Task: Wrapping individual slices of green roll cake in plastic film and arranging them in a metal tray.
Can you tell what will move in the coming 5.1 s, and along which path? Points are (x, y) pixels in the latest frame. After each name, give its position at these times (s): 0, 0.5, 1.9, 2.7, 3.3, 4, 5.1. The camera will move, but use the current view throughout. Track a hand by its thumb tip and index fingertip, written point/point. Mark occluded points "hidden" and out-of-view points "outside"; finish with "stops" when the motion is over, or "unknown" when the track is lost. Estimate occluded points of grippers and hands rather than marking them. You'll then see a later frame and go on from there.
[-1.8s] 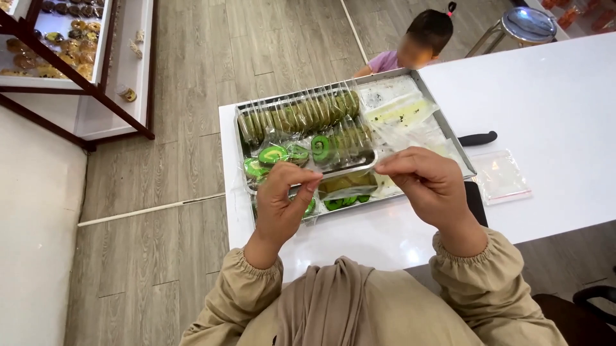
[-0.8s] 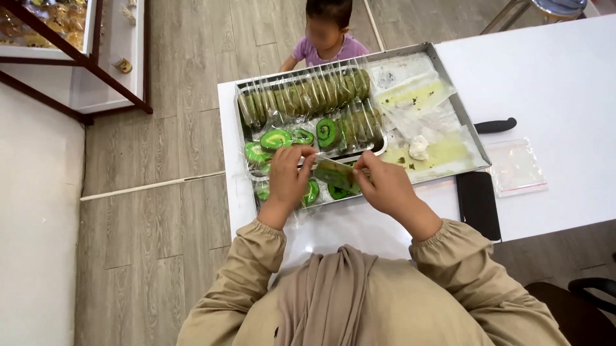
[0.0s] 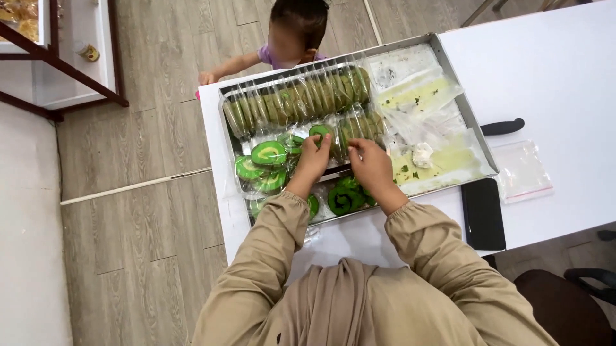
wrapped green cake slice with cream swirl: (269, 154) (269, 154) (269, 154) (269, 154) (263, 159) (337, 211) (379, 252)
left hand: (330, 134)/(319, 137) (337, 130)/(322, 137) (349, 150)/(317, 116) (288, 166)/(251, 126) (265, 159)/(257, 146) (303, 202)/(339, 178) (346, 225)/(367, 214)
right hand: (351, 147)/(349, 142) (349, 150)/(347, 137) (387, 144)/(389, 121) (452, 200)/(445, 192) (436, 217)/(433, 207) (357, 194)/(352, 176) (410, 218)/(416, 213)

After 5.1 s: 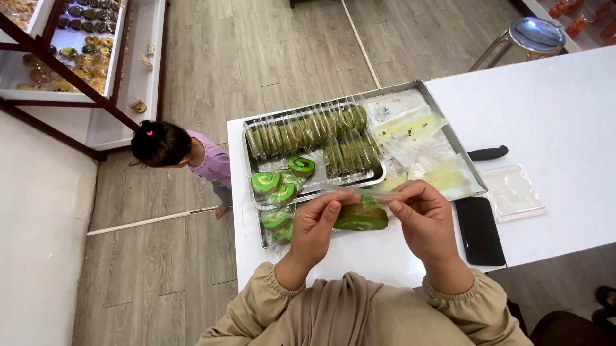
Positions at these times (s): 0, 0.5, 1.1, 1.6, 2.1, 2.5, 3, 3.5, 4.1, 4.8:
wrapped green cake slice with cream swirl: (360, 216) (361, 210) (372, 219) (367, 224) (364, 221) (362, 218) (374, 203) (380, 207) (375, 199) (319, 166)
left hand: (337, 201)/(354, 197) (370, 212)/(370, 201) (371, 205)/(372, 202) (370, 217)/(369, 211) (373, 231)/(368, 224) (343, 210)/(343, 209) (333, 198)/(337, 187) (339, 195)/(332, 177) (345, 203)/(345, 188) (309, 149)/(300, 135)
right hand: (391, 202)/(395, 198) (396, 212)/(409, 180) (384, 206)/(378, 206) (375, 225)/(375, 225) (377, 237)/(383, 241) (506, 179)/(499, 193) (403, 198)/(404, 195) (410, 188)/(425, 177) (408, 195)/(405, 183) (338, 168)/(340, 168)

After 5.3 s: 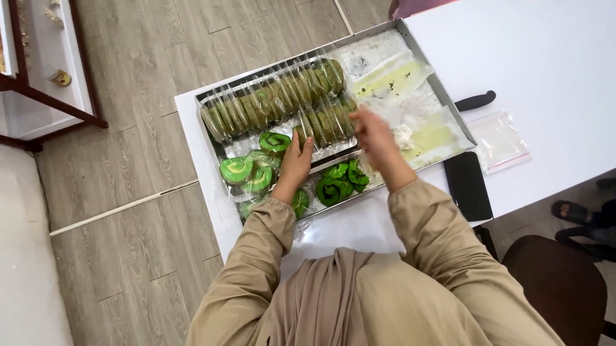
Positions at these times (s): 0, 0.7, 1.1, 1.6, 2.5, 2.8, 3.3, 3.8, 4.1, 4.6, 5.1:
wrapped green cake slice with dark swirl: (274, 142) (274, 142) (274, 142) (274, 142) (274, 142) (274, 142) (274, 142) (274, 142) (274, 142) (279, 149) (414, 180)
left hand: (312, 137)/(297, 131) (311, 144)/(290, 127) (277, 179)/(270, 147) (285, 178)/(279, 153) (315, 202)/(312, 195) (404, 210)/(396, 194) (386, 150)/(382, 160) (384, 145)/(375, 127) (304, 154)/(291, 161) (278, 134)/(278, 136) (461, 184)/(455, 190)
right hand: (360, 108)/(348, 118) (362, 130)/(365, 119) (403, 113)/(400, 97) (355, 162)/(354, 153) (452, 191)/(489, 172) (415, 168)/(408, 191) (424, 130)/(416, 142) (474, 124)/(471, 121) (473, 123)/(456, 131) (426, 147)/(419, 152) (450, 143)/(396, 175)

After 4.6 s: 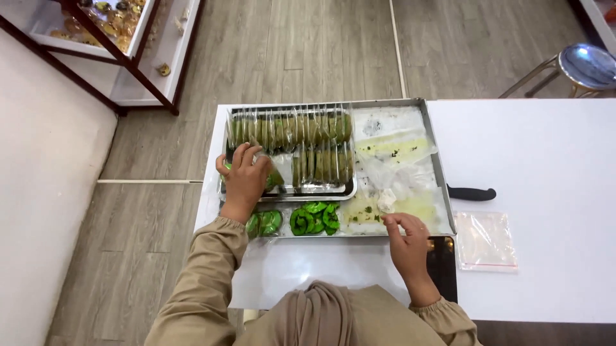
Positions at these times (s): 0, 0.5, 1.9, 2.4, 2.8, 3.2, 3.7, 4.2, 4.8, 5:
wrapped green cake slice with dark swirl: (267, 173) (365, 241) (331, 244) (327, 258) (321, 263) (326, 258) (344, 237) (353, 233) (355, 249) (348, 250)
left hand: (265, 159)/(265, 161) (347, 240)/(340, 243) (314, 226)/(323, 221) (316, 244)/(319, 237) (327, 267)/(326, 255) (294, 235)/(301, 229) (299, 240)/(312, 218) (317, 240)/(318, 227) (317, 249)/(310, 222) (310, 254)/(309, 250)
right hand: (386, 215)/(380, 218) (399, 217)/(343, 227) (323, 240)/(325, 215) (326, 272)/(328, 276) (329, 278)/(337, 265) (459, 195)/(457, 214) (381, 223)/(381, 229) (396, 228)/(398, 225) (403, 233)/(389, 238) (406, 236)/(386, 235)

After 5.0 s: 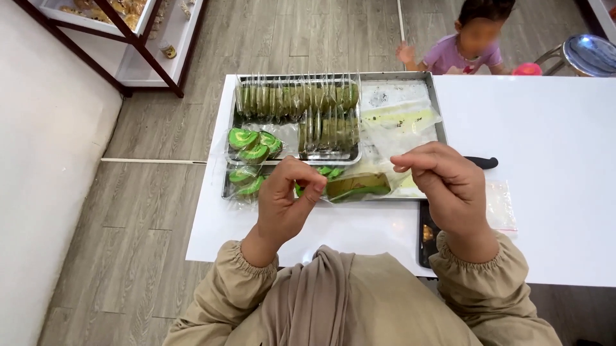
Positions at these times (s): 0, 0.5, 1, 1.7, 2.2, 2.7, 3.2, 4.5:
wrapped green cake slice with dark swirl: (357, 186) (361, 184) (328, 189) (287, 144) (299, 134) (297, 132) stops
wrapped green cake slice with cream swirl: (243, 138) (243, 138) (243, 138) (243, 138) (243, 138) (243, 138) (243, 138) (344, 199)
left hand: (323, 181)/(322, 177) (326, 183)/(329, 168) (305, 176)/(307, 173) (302, 140)/(286, 140) (322, 152)/(289, 126) (305, 157)/(291, 123) (244, 175)/(233, 149) (310, 176)/(323, 153)
right hand: (414, 163)/(396, 161) (403, 172)/(398, 164) (356, 177)/(353, 177) (349, 147)/(348, 139) (369, 142)/(371, 127) (402, 137)/(403, 128) (443, 136)/(437, 133) (347, 201)/(345, 185)

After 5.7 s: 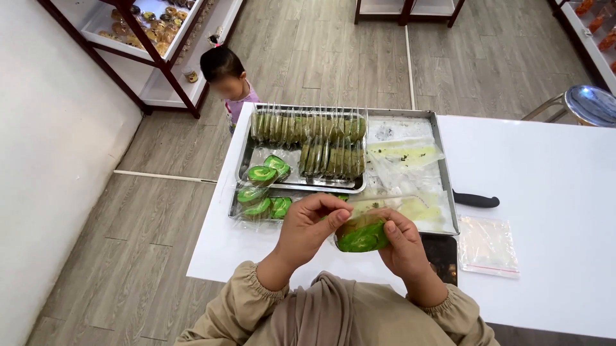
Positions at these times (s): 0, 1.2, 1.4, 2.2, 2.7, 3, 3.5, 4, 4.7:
wrapped green cake slice with cream swirl: (363, 235) (354, 205) (357, 227) (354, 224) (358, 209) (359, 210) (362, 229) (362, 221) (338, 241)
left hand: (347, 213)/(349, 205) (346, 207)/(352, 197) (342, 211)/(348, 206) (314, 192)/(323, 171) (322, 195)/(331, 187) (325, 200)/(325, 191) (321, 216)/(323, 223) (339, 217)/(331, 213) (323, 218)/(329, 190)
right hand: (389, 219)/(368, 214) (365, 189)/(359, 194) (430, 167)/(426, 172) (381, 196)/(367, 194) (391, 189)/(387, 180) (399, 187)/(399, 182) (414, 208)/(413, 220) (415, 208)/(403, 209) (361, 235)/(355, 234)

